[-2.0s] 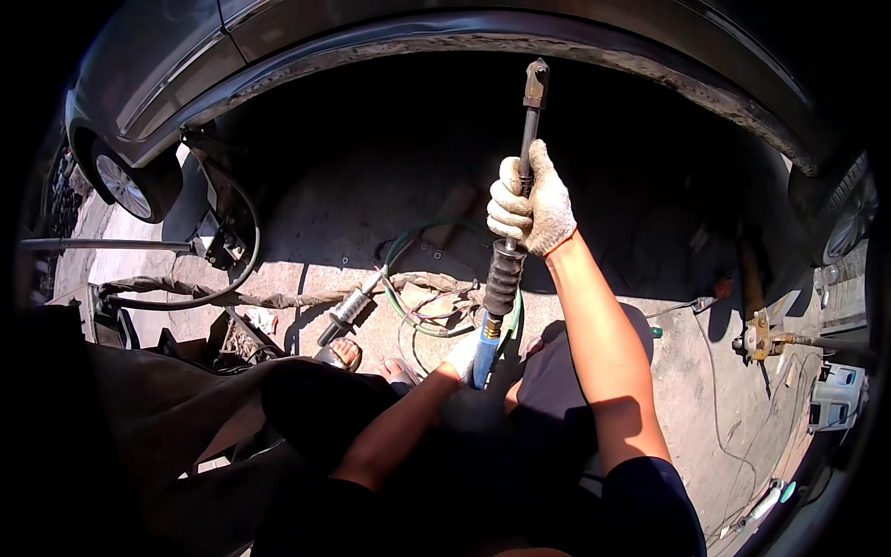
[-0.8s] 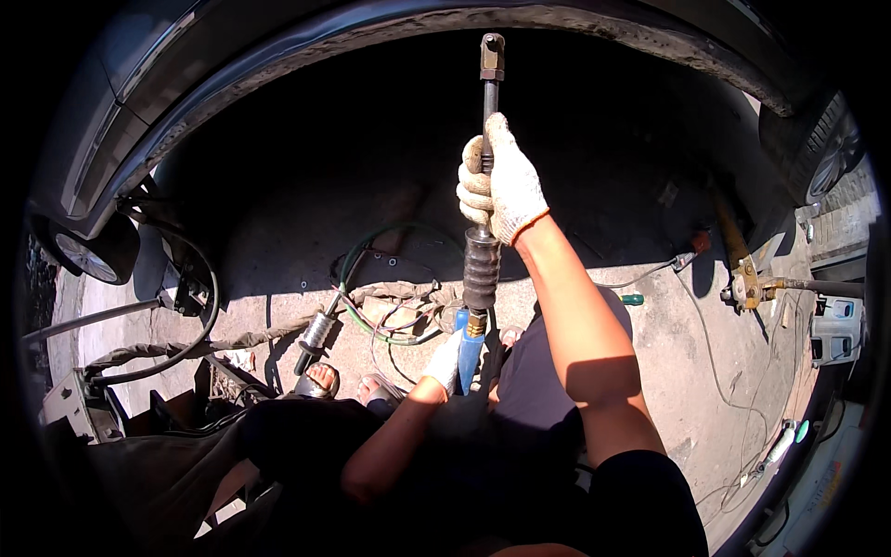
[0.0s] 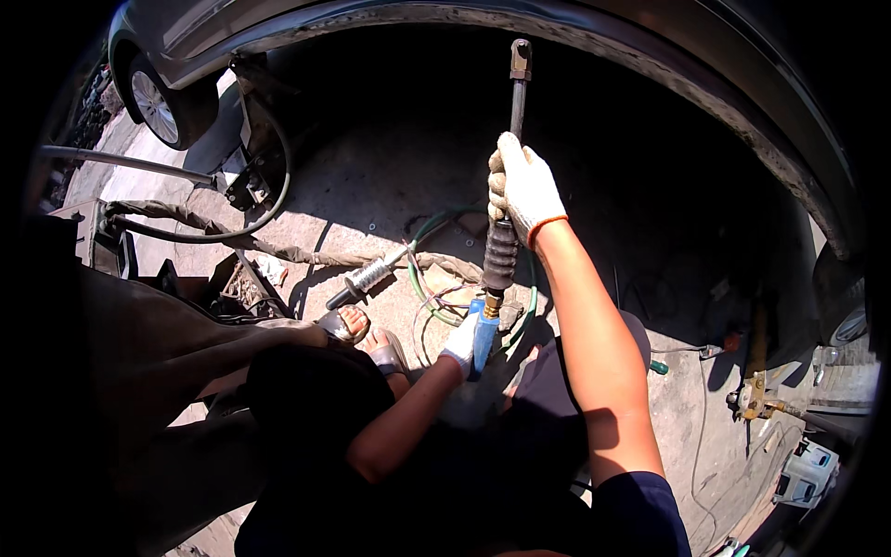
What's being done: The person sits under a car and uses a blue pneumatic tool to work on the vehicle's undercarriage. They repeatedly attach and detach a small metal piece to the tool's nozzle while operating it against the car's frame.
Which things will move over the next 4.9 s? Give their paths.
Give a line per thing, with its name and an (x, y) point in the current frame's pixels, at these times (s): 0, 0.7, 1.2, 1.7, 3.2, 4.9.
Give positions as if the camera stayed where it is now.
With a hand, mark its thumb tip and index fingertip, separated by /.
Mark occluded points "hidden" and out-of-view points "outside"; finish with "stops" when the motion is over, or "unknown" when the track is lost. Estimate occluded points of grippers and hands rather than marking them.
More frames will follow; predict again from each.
slide hammer with black ribbed grip: (507, 188) (532, 176) stops
left hand: (480, 304)/(491, 322) (487, 312)/(493, 325) (486, 308)/(493, 324) (488, 313)/(492, 327) (476, 313)/(490, 323) (490, 319)/(491, 322)
right hand: (503, 134)/(497, 164) (528, 127)/(519, 156) (526, 129)/(520, 157) (526, 127)/(520, 156) (557, 113)/(546, 162) (491, 166)/(501, 187)

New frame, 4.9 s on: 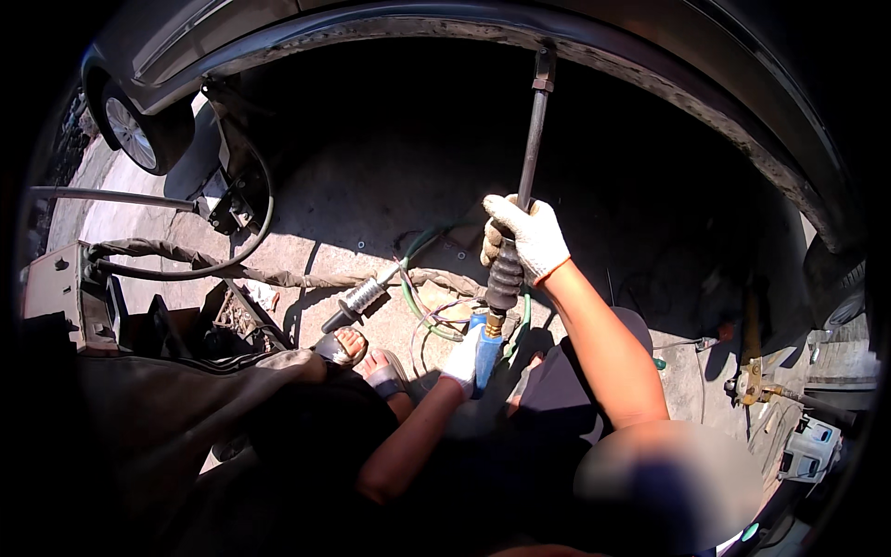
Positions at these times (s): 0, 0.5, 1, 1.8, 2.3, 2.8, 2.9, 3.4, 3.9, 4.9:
blue pistol-grip tool with brass nozzle: (486, 358) (491, 367) (482, 359) (482, 352) (476, 349) (468, 353) (463, 348) (472, 361) (471, 349) (459, 379)
slide hammer with black ribbed grip: (523, 198) (523, 198) (528, 203) (504, 184) (503, 183) (498, 189) (492, 188) (497, 193) (499, 185) (568, 210)
left hand: (488, 333)/(489, 336) (482, 335)/(495, 342) (469, 331)/(482, 337) (474, 327)/(485, 330) (466, 318)/(481, 330) (455, 315)/(468, 325) (451, 316)/(464, 328) (462, 330)/(475, 334) (456, 324)/(473, 331) (462, 353)/(461, 358)
right hand: (485, 191)/(495, 212) (550, 133)/(539, 193) (542, 149)/(524, 194) (505, 132)/(495, 176) (478, 166)/(474, 195) (458, 205)/(463, 221) (456, 208)/(462, 220) (519, 124)/(512, 179) (494, 138)/(481, 173) (569, 147)/(558, 193)

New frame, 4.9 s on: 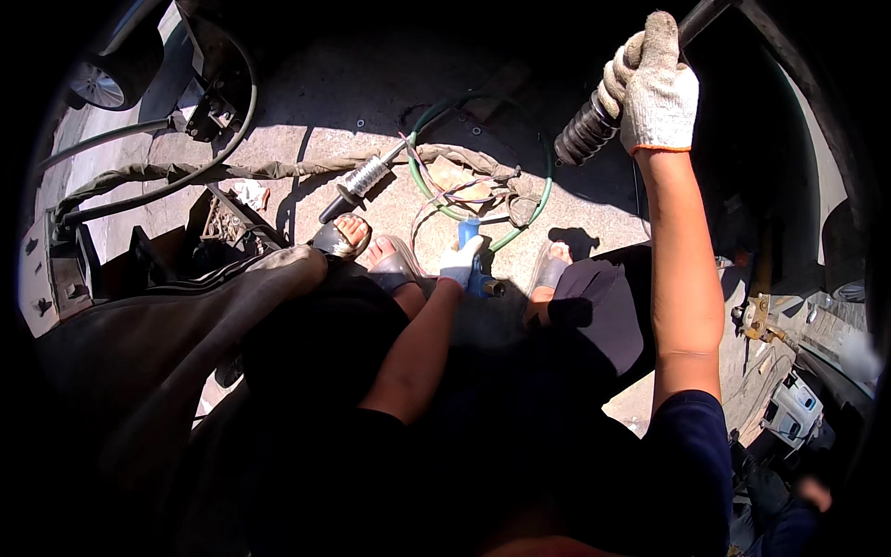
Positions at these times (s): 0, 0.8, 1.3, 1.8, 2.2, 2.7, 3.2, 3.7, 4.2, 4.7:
blue pistol-grip tool with brass nozzle: (473, 265) (422, 234) (403, 229) (397, 204) (408, 236) (475, 277) (494, 281) (469, 287) stops
left hand: (477, 236)/(475, 242) (426, 213)/(431, 220) (419, 232)/(404, 214) (405, 212)/(399, 191) (432, 238)/(421, 223) (499, 252)/(479, 226) (489, 294)/(482, 274) (480, 256)/(474, 256) (476, 246)/(472, 249) (479, 250)/(469, 250)
right hand: (647, 12)/(629, 57) (586, 300)/(590, 309) (599, 319)/(605, 322) (592, 348)/(599, 347) (617, 365)/(623, 366) (632, 283)/(640, 281) (622, 259)/(627, 254) (625, 204)/(628, 191) (622, 201)/(622, 201) (556, 220)/(554, 217)

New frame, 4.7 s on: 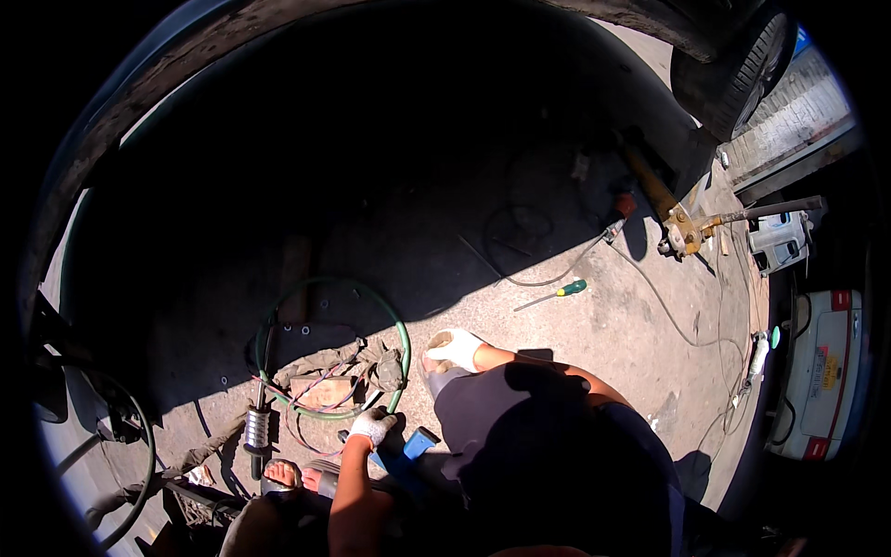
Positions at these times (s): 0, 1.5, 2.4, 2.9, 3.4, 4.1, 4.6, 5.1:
long wooden block: (294, 278) (294, 278) (294, 278) (294, 278) (294, 278) (294, 278) (291, 282) (324, 292)
left hand: (393, 419)/(386, 422) (295, 322)/(285, 321) (296, 321)/(288, 322) (329, 302)/(320, 299) (329, 304)/(320, 301) (284, 319)/(273, 330) (273, 326)/(265, 334) (300, 332)/(293, 338)

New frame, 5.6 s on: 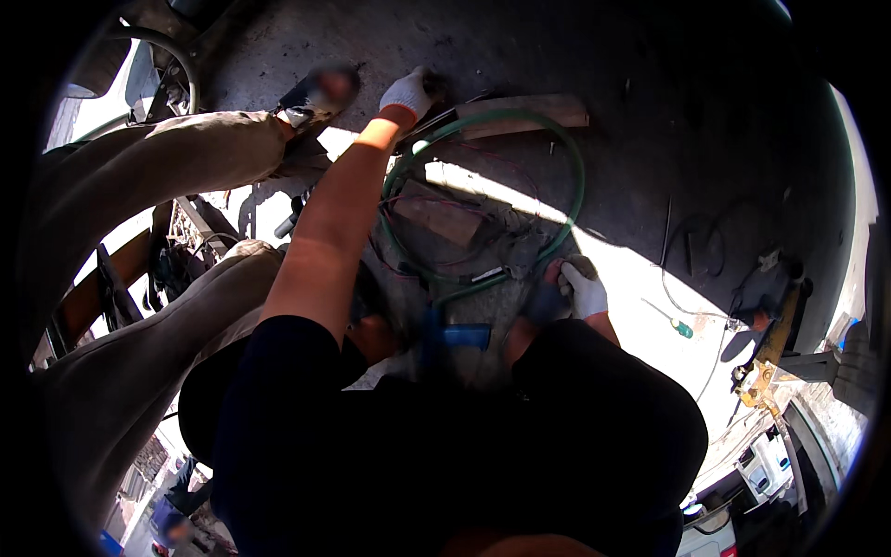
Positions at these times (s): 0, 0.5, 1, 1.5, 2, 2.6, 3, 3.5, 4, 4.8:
blue pistol-grip tool with brass nozzle: (447, 336) (447, 336) (447, 336) (447, 336) (447, 336) (447, 336) (447, 336) (438, 324) (435, 323) (523, 270)
handful of small metal washers: (421, 90) (396, 94) (358, 100) (394, 135) (465, 171) (531, 539) (398, 515) (278, 425) (294, 429) (209, 428)
left hand: (439, 91)/(428, 76) (447, 91)/(436, 81) (346, 98)/(347, 99) (385, 122)/(393, 115) (471, 134)/(462, 168) (634, 472)/(586, 527) (412, 450)/(431, 501) (264, 337)/(278, 387) (291, 354)/(315, 360) (157, 349)/(188, 324)
right hand: (566, 263)/(564, 260) (564, 263)/(562, 262) (566, 264)/(564, 259) (567, 259)/(566, 253) (641, 275)/(646, 265) outside (403, 488)/(420, 434) (474, 336)/(486, 321) (452, 311)/(454, 306) (543, 279)/(517, 250)

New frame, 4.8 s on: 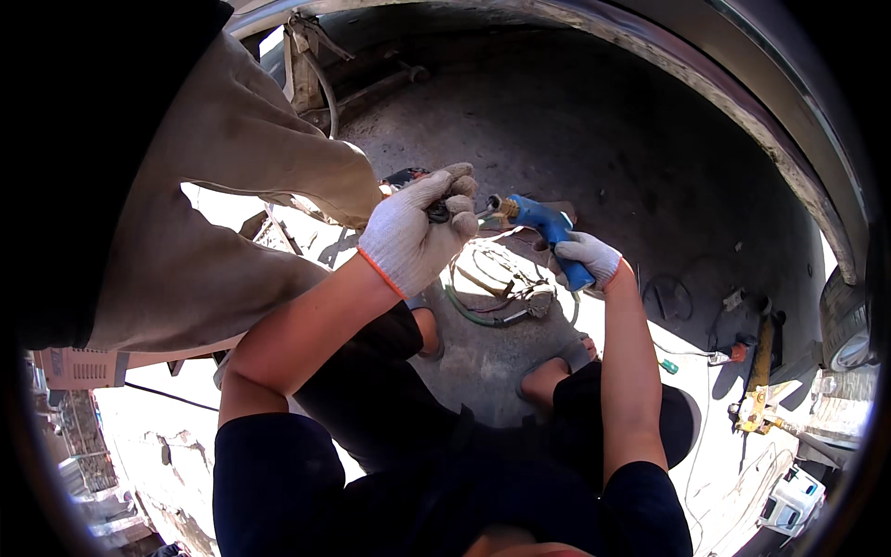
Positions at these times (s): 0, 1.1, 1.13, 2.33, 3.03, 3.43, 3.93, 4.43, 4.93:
blue pistol-grip tool with brass nozzle: (550, 230) (600, 247) (594, 243) (580, 242) (594, 243) (603, 245) (615, 251) (658, 195) (639, 114)
handful of small metal washers: (439, 212) (487, 178) (488, 178) (486, 176) (516, 156) (531, 149) (546, 151) (614, 95) (606, 49)
left hand: (442, 172)/(464, 171) (487, 149)/(515, 152) (489, 148)/(518, 151) (491, 149)/(497, 152) (509, 152)/(511, 148) (527, 150)/(524, 142) (542, 152)/(542, 148) (606, 91)/(611, 95) (600, 47)/(603, 56)
right hand: (558, 249)/(543, 251) (591, 278)/(577, 250) (585, 275)/(568, 247) (565, 270)/(548, 249) (568, 262)/(556, 243) (575, 264)/(564, 243) (586, 267)/(574, 246) (624, 210)/(614, 192) (624, 146)/(618, 133)

